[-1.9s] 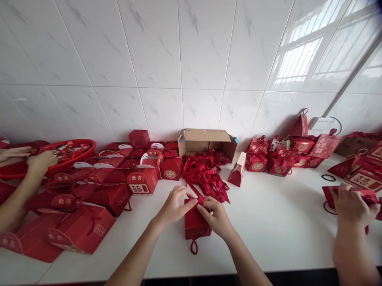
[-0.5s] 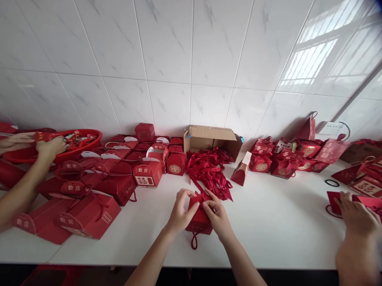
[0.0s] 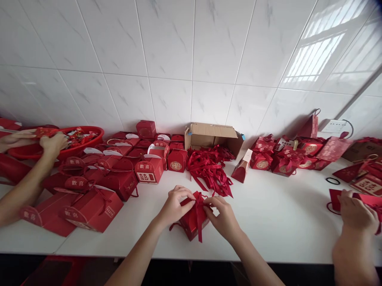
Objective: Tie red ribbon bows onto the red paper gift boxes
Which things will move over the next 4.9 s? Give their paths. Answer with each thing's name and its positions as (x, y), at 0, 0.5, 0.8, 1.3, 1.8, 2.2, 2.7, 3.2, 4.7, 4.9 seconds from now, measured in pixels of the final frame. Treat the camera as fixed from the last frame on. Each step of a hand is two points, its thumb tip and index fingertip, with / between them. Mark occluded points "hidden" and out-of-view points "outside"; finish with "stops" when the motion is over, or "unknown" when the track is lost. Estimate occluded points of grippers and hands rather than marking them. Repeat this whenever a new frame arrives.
red satin ribbon: (199, 203) (197, 207) (195, 211) (193, 209) (195, 209) (196, 208) (199, 207) (200, 205) stops
left hand: (194, 201)/(196, 203) (192, 202)/(194, 203) (189, 202)/(194, 201) (187, 197)/(189, 198) (187, 201)/(190, 201) (193, 203)/(190, 203) (198, 202)/(192, 202) (198, 201)/(192, 203) (200, 203)/(193, 205) (200, 204)/(193, 206)
right hand: (208, 208)/(203, 206) (200, 203)/(196, 196) (202, 206)/(190, 208) (204, 211)/(192, 212) (205, 210)/(192, 211) (206, 208)/(193, 211) (207, 205)/(203, 208) (209, 201)/(204, 200) (210, 199)/(209, 200) (213, 199)/(213, 200)

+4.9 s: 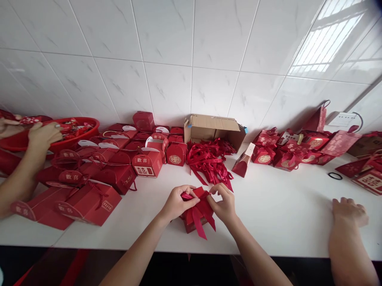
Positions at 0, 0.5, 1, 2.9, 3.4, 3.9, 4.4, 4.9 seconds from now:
red paper gift box with cord handle: (196, 214) (197, 215) (197, 215) (305, 169) stops
red satin ribbon: (198, 202) (199, 202) (200, 202) (309, 160) stops
red paper gift box with cord handle: (90, 203) (90, 203) (90, 203) (90, 206) (151, 214) (189, 204) (188, 203) (191, 204)
red satin ribbon: hidden hidden hidden hidden (208, 187) (216, 197) (225, 195) (225, 207)
left hand: (199, 199)/(192, 201) (199, 199)/(195, 199) (200, 201)/(196, 200) (95, 211)/(77, 203) (145, 229)/(144, 209) (193, 216)/(193, 199) (182, 217)/(187, 214) (188, 211)/(198, 204)
right hand: (213, 194)/(212, 196) (215, 195)/(212, 192) (215, 197)/(211, 194) (229, 209)/(223, 193) (217, 212)/(204, 204) (220, 216)/(214, 218) (235, 208)/(231, 210) unknown

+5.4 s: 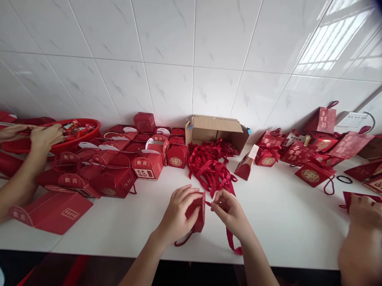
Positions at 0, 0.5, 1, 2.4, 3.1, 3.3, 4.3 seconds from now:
red satin ribbon: (229, 234) (231, 236) (230, 236) (215, 201) (185, 197) (184, 197) (178, 204)
left hand: (195, 206)/(203, 198) (196, 206)/(203, 198) (196, 206)/(203, 198) (175, 212)/(172, 207) (176, 213)/(169, 206) (176, 214)/(169, 207) (156, 202)/(155, 197)
right hand: (211, 203)/(217, 204) (213, 206)/(216, 206) (212, 204)/(215, 204) (240, 197)/(230, 203) (191, 202)/(189, 207) (190, 201)/(187, 203) (215, 205)/(211, 197)

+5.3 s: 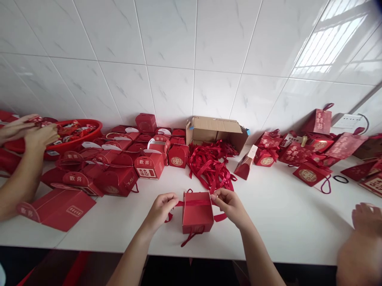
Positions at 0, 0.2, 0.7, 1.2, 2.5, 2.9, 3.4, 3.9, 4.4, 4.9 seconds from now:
red paper gift box with cord handle: (198, 213) (197, 213) (198, 214) (198, 213) (198, 213) (199, 214) (206, 216) (194, 217) stops
red satin ribbon: (196, 203) (195, 203) (194, 207) (194, 205) (194, 202) (198, 202) (205, 203) (196, 204) stops
left hand: (178, 199)/(171, 210) (178, 200)/(171, 211) (181, 205)/(174, 216) (177, 203)/(174, 208) (154, 202)/(154, 208) (146, 175)/(152, 174) (179, 161)/(178, 163) (176, 155)/(178, 154) (180, 160)/(180, 162) (197, 170)/(196, 178)
right hand: (211, 195)/(215, 203) (211, 196)/(215, 204) (209, 200)/(212, 206) (212, 199)/(218, 201) (240, 200)/(235, 198) (255, 177)/(246, 176) (236, 164)/(231, 165) (230, 164)/(225, 166) (230, 163)/(226, 165) (214, 166)/(209, 164)

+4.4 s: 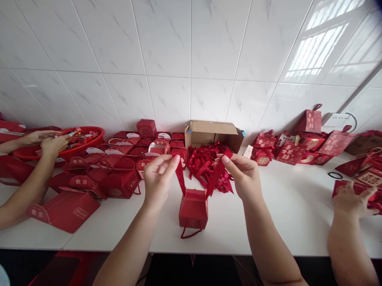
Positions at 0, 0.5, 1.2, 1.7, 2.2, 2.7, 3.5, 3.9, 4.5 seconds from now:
red satin ribbon: (195, 198) (195, 197) (191, 174) (197, 177) (192, 199) (194, 199) (195, 202) (198, 199) (197, 196)
left hand: (179, 158)/(179, 160) (194, 166)/(194, 174) (188, 166)/(188, 164) (177, 175)/(173, 168) (160, 200)/(159, 199) (186, 200)/(181, 195) (185, 203)/(175, 204) (196, 205)/(192, 192) (193, 193)/(191, 183)
right hand: (223, 159)/(219, 162) (209, 162)/(205, 161) (203, 175)/(191, 174) (220, 179)/(213, 176) (243, 201)/(243, 198) (203, 199)/(206, 202) (211, 200)/(221, 208) (214, 195)/(216, 204) (200, 196)/(197, 199)

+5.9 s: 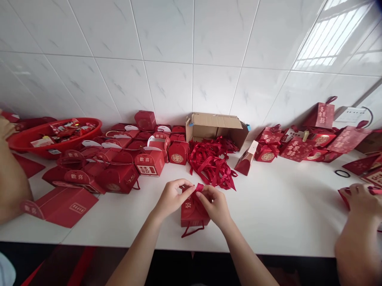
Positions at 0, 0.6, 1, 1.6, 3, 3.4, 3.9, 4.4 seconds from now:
red paper gift box with cord handle: (195, 210) (192, 211) (192, 213) (193, 218) (194, 212) (196, 208) stops
red satin ribbon: (198, 191) (194, 192) (195, 192) (197, 204) stops
left hand: (194, 188)/(194, 190) (189, 196)/(190, 197) (192, 192)/(191, 194) (190, 203)/(194, 203) (181, 194)/(186, 193) (183, 195)/(186, 198) (197, 197)/(197, 197) (195, 198)/(200, 196)
right hand: (197, 194)/(200, 196) (196, 198)/(193, 195) (194, 199)/(194, 208) (202, 208)/(198, 205) (211, 210)/(197, 199) (210, 198)/(201, 196) (205, 210)/(205, 205) (208, 211)/(202, 210)

